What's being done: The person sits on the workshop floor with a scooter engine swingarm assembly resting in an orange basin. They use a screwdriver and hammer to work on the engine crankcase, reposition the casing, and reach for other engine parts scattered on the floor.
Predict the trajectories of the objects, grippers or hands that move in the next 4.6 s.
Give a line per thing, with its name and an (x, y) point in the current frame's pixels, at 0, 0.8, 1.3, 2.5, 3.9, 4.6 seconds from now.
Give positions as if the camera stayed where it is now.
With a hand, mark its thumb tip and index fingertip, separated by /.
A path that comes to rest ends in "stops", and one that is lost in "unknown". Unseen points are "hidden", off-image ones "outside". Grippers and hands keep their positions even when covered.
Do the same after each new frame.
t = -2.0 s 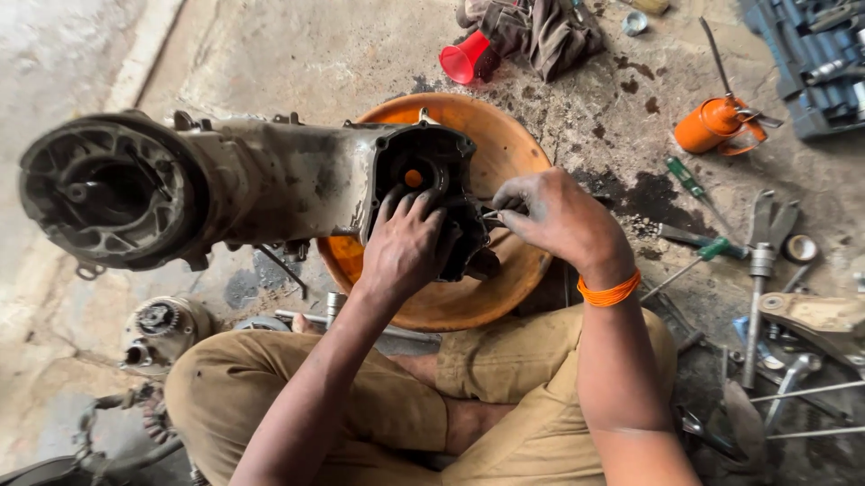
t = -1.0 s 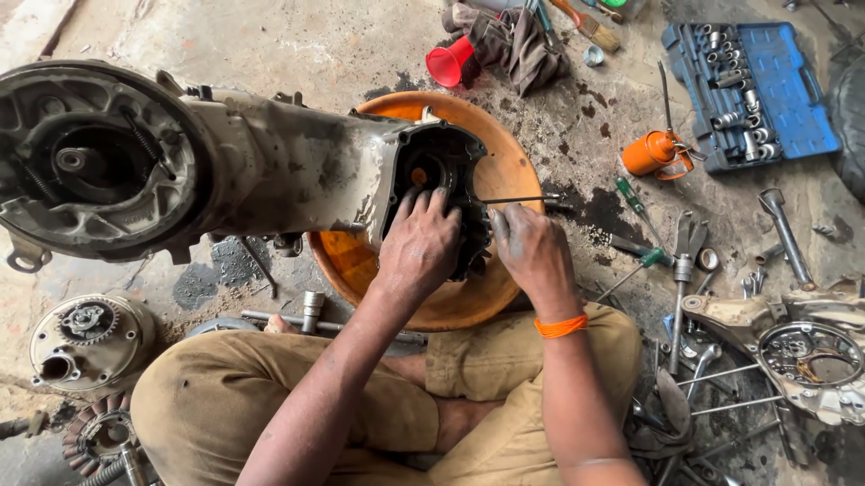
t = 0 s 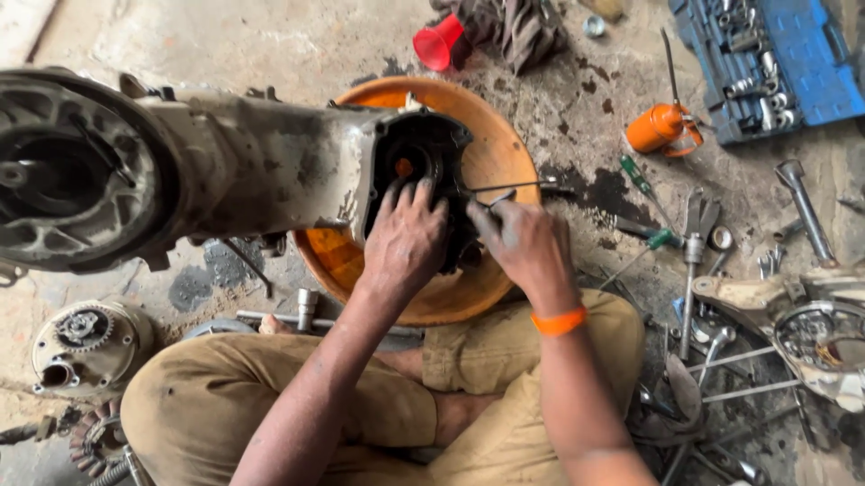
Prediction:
T-handle socket wrench: (547, 192) (547, 192) (547, 192) (531, 192) (646, 199) (657, 185)
left hand: (442, 224)/(439, 204) (442, 224)/(440, 204) (442, 226)/(443, 200) (473, 223)/(481, 203) (485, 216)/(482, 195) (478, 215)/(472, 202)
right hand: (478, 207)/(497, 218) (476, 203)/(497, 216) (471, 199)/(492, 207) (532, 195)/(524, 205) (670, 195)/(691, 167) (691, 188)/(679, 157)

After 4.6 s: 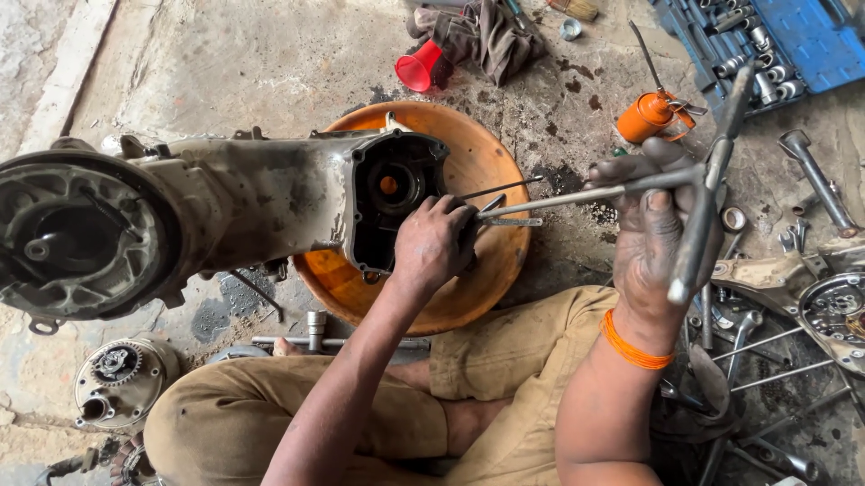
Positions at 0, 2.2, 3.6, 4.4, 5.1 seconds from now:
scooter engine swingarm casing: (232, 203) (265, 208) (252, 207) stops
T-handle socket wrench: (635, 185) hidden (600, 231) (600, 217) (565, 303)

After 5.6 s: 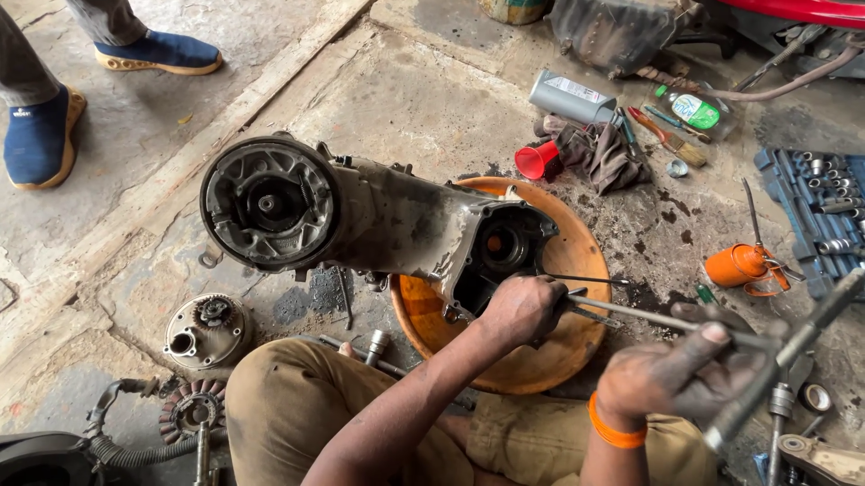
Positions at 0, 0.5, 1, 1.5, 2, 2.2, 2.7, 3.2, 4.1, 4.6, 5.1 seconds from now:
T-handle socket wrench: (710, 331) (741, 354) (741, 360) (717, 365) (649, 372) (625, 382) (652, 309) (664, 276) (630, 298) stops
left hand: (568, 304)/(554, 302) (567, 310)/(576, 286) (561, 316)/(567, 291) (556, 323)/(572, 291) (566, 309)/(569, 291) (574, 296)/(566, 293) (566, 309)/(570, 292) (552, 318)/(556, 300) (560, 330)/(577, 294) (525, 284)/(540, 261) (475, 271)/(486, 233)
right hand: (725, 339)/(769, 315) (812, 366)/(724, 341) (786, 354)/(729, 338) (763, 332)/(706, 327) (744, 356)/(662, 339) (697, 343)/(617, 319) (727, 313)/(698, 317) (653, 288)/(662, 291) (649, 287)/(651, 291) (551, 308)/(557, 294) (555, 297)/(569, 304)

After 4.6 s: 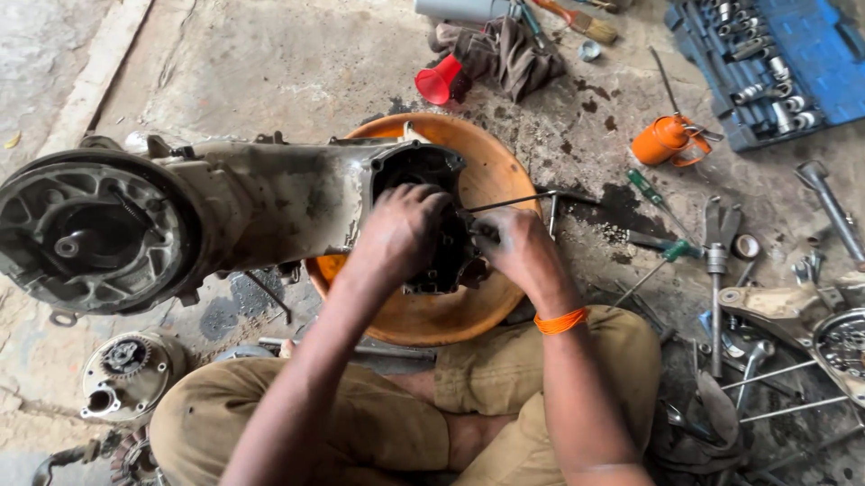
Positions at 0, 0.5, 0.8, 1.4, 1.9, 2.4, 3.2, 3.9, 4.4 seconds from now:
left hand: (437, 222)/(447, 192) (380, 222)/(379, 177) (385, 211)/(358, 161) stops
right hand: (471, 238)/(474, 222) (471, 226)/(488, 229) (472, 224)/(483, 221) (478, 222)/(495, 235) (482, 225)/(487, 208) (480, 227)/(484, 215) stops

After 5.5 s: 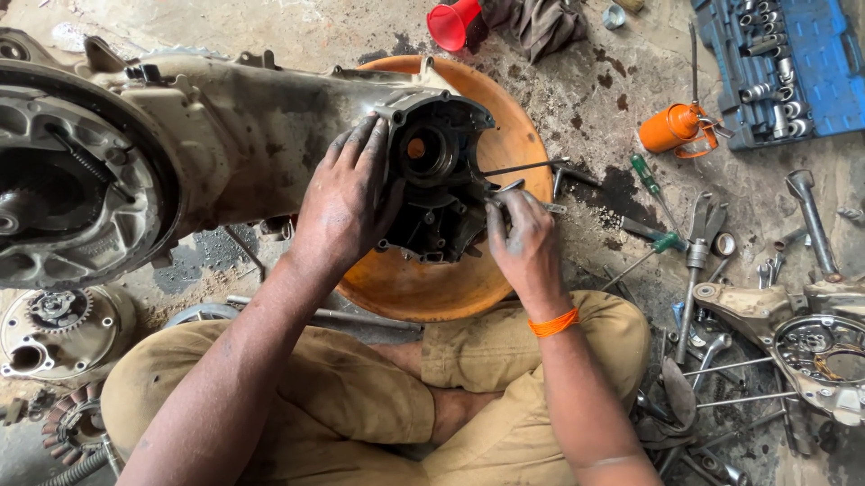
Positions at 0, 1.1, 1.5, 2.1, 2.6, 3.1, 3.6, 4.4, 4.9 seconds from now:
scooter engine swingarm casing: (236, 146) (234, 144) (235, 142) (215, 143) (237, 145) stops
small metal bolt: (495, 201) (493, 197) (492, 202) (493, 203) (494, 205) (514, 197) (501, 238) (471, 258) (472, 253)
right hand: (491, 206)/(498, 205) (487, 202)/(494, 205) (485, 206)/(497, 198) (489, 201)/(491, 190) (488, 201)/(494, 200) (510, 200)/(511, 197) (514, 246)/(506, 233) (480, 270)/(479, 256) (473, 257)/(480, 277)

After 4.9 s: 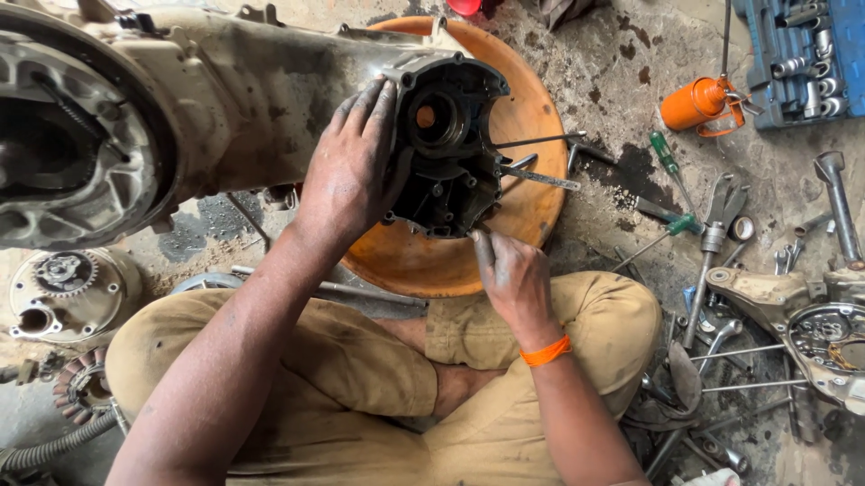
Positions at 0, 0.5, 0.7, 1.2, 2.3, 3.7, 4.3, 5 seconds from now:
scooter engine swingarm casing: (241, 105) (236, 111) (239, 106) (240, 104) (233, 109) (219, 113) (217, 102) (229, 105)
left hand: (402, 151)/(380, 83) (402, 151)/(380, 82) (404, 154)/(382, 82) (410, 144)/(386, 66) (409, 155)/(384, 82) (397, 153)/(373, 80) stops
right hand: (479, 237)/(486, 257) (473, 240)/(491, 259) (473, 240)/(493, 258) (484, 241)/(500, 234) (476, 242)/(494, 255) (455, 240)/(473, 239) (466, 234)/(484, 253) (468, 242)/(487, 238)

